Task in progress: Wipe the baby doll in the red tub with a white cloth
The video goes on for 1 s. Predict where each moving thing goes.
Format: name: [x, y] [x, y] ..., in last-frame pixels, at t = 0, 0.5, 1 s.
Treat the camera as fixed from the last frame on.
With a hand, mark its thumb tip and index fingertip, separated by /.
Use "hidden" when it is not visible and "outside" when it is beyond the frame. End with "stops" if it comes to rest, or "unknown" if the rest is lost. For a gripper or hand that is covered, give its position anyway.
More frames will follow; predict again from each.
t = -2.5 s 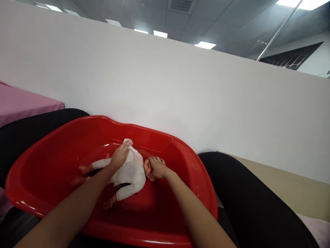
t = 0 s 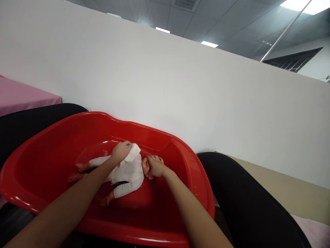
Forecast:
white cloth: [133, 152] [127, 161] [106, 156]
left hand: [131, 145]/[131, 148] [131, 156]/[130, 157] [106, 151]/[106, 155]

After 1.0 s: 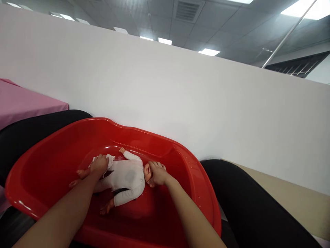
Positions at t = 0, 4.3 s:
white cloth: [107, 161] [88, 160]
left hand: [108, 156]/[107, 160] [105, 167]/[109, 161]

